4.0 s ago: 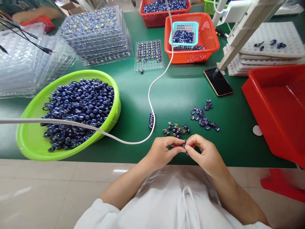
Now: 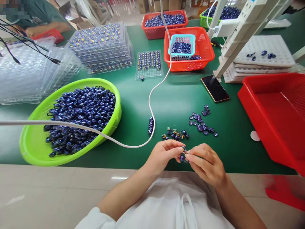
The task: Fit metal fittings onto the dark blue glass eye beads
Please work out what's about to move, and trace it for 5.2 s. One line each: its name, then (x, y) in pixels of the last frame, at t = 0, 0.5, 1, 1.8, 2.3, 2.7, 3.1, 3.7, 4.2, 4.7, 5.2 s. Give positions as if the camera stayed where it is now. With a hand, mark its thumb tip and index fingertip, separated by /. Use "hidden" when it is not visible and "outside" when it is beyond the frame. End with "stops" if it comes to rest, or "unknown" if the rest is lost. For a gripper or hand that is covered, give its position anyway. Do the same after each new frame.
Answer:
dark blue bead with metal fitting: (183, 156) (184, 155) (184, 154) (186, 154) (187, 155) (190, 157) (182, 144) (182, 148) (183, 151) (188, 153) (186, 157)
round dark blue cap: hidden hidden hidden hidden hidden hidden (206, 132) (187, 148) (185, 148) (186, 149) (185, 151)
left hand: (185, 149)/(185, 147) (187, 152)/(186, 149) (186, 152)/(186, 147) (184, 152)/(187, 150) (184, 154)/(187, 152) (188, 156)/(191, 155) (184, 143)/(182, 141) (182, 146)/(181, 143) (183, 148)/(182, 145) (184, 154)/(188, 149) (182, 155)/(187, 152)
right hand: (191, 159)/(185, 158) (191, 155)/(187, 152) (190, 154)/(188, 151) (189, 152)/(187, 150) (189, 152)/(187, 152) (192, 153)/(190, 155) (209, 135)/(204, 133) (189, 150)/(188, 148) (187, 152)/(186, 148) (188, 152)/(187, 148) (187, 156)/(184, 150)

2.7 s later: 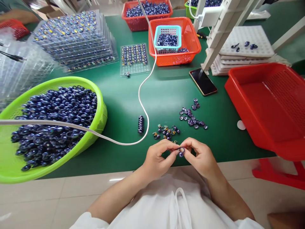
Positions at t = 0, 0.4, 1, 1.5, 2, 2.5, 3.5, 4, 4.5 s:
dark blue bead with metal fitting: (181, 153) (171, 141) (172, 144) (173, 147) (178, 149) (176, 153) (175, 149) (176, 155) (175, 154)
round dark blue cap: hidden (196, 126) (177, 144) (175, 144) (176, 145) (175, 148) hidden hidden hidden
left hand: (178, 151)/(182, 151) (173, 139)/(172, 137) (172, 142)/(171, 139) (173, 145)/(172, 142) (174, 150)/(177, 145) (172, 152)/(176, 148) (177, 153)/(177, 146) (175, 150)/(174, 150) (182, 162)/(183, 148)
right hand: (183, 148)/(181, 150) (199, 128)/(194, 127) (179, 145)/(178, 143) (177, 147)/(176, 144) (178, 147)/(177, 144) (178, 151)/(174, 146) (180, 148)/(175, 145) (178, 152)/(174, 146) (178, 157)/(172, 154)

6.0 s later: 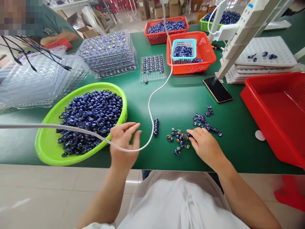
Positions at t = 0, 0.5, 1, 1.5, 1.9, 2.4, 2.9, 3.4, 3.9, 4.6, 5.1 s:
dark blue bead with metal fitting: (189, 136) (196, 148) (194, 152) (191, 157) (187, 162) (191, 158) (188, 159) (191, 156) (188, 153) (186, 150) (185, 151)
dark blue oval shell: hidden hidden hidden hidden hidden hidden (178, 142) (187, 148) hidden hidden hidden
left hand: (139, 132)/(139, 125) (194, 156)/(196, 146) (195, 163)/(193, 150) (193, 165)/(187, 151) (188, 168)/(184, 153) (155, 134)/(159, 134) (176, 143)/(176, 140) (189, 153)/(190, 146) (188, 156)/(191, 151) (186, 149)/(187, 145) (187, 150)/(185, 148)
right hand: (192, 137)/(186, 132) (198, 145)/(197, 141) (195, 163)/(190, 159) (199, 160)/(192, 153) (193, 163)/(191, 165) (195, 160)/(195, 162) (192, 161)/(191, 162) (196, 156)/(196, 157) (191, 152)/(192, 157) (189, 148)/(190, 149) (193, 156)/(190, 154)

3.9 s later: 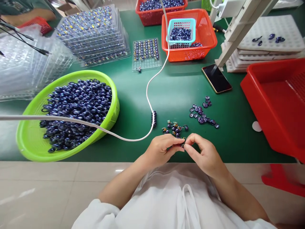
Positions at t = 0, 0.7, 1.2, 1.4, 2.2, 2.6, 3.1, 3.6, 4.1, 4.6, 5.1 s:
dark blue bead with metal fitting: (183, 145) (181, 142) (181, 144) (181, 145) (185, 146) (185, 147) (186, 150) (185, 149) (188, 149) (188, 150) (190, 151)
left hand: (183, 148)/(187, 143) (181, 141)/(182, 137) (182, 143)/(181, 141) (184, 144)/(183, 141) (187, 145)/(186, 143) (187, 144)/(186, 141) (188, 148)/(188, 143) (185, 147)/(188, 143) (185, 148)/(191, 144) stops
right hand: (186, 144)/(187, 149) (185, 140)/(186, 141) (188, 149)/(185, 147) (186, 148)/(181, 147) (191, 147)/(187, 145) (191, 154)/(182, 154) (193, 149)/(188, 147) (192, 148)/(188, 146) (193, 147)/(189, 145) (190, 147)/(189, 147) (201, 140)/(197, 140)

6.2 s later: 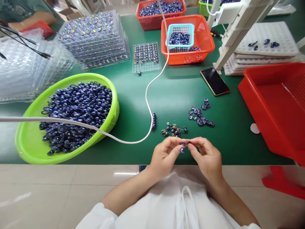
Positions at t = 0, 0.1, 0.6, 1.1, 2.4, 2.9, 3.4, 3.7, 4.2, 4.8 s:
dark blue bead with metal fitting: (183, 148) (180, 144) (182, 146) (187, 146) (186, 147) (189, 151) (186, 154) (182, 154) (152, 157) hidden
left hand: (183, 146)/(185, 143) (182, 144)/(183, 140) (182, 145)/(185, 140) (183, 149)/(188, 141) (185, 146)/(184, 147) (189, 154)/(185, 142) (192, 163)/(195, 149) (189, 164)/(189, 147) (152, 161)/(150, 146) (102, 122)/(91, 111)
right hand: (190, 145)/(190, 143) (189, 148)/(188, 146) (187, 147)/(186, 144) (189, 146)/(186, 143) (189, 146)/(188, 141) (188, 151)/(186, 148) (186, 157)/(183, 158) (183, 157)/(179, 156) (164, 161)/(156, 146) (187, 131)/(184, 132)

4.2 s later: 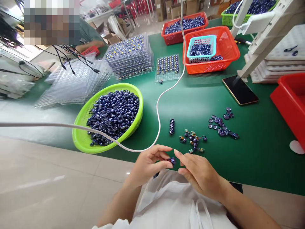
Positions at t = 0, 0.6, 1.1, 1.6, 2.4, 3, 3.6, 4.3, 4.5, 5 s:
dark blue bead with metal fitting: hidden (202, 139) (207, 159) (210, 158) (208, 161) (210, 163) (204, 164) (205, 161) (208, 162) (204, 159)
dark blue oval shell: hidden hidden hidden hidden hidden hidden (181, 139) (202, 148) (203, 151) (204, 155)
left hand: (172, 165)/(170, 151) (131, 124)/(125, 114) (203, 161)/(207, 155) (204, 159)/(213, 150) (207, 163)/(213, 160) (173, 134)/(173, 130) (179, 141)/(181, 139) (204, 152)/(202, 145) (204, 155)/(204, 149) (203, 159)/(208, 153)
right hand: (183, 167)/(177, 150) (207, 140)/(203, 141) (210, 153)/(208, 154) (206, 159)/(204, 151) (211, 159)/(208, 158) (214, 162)/(217, 167) (206, 163)/(208, 168) (208, 163)/(209, 166) (211, 159)/(212, 164) (207, 156)/(209, 161)

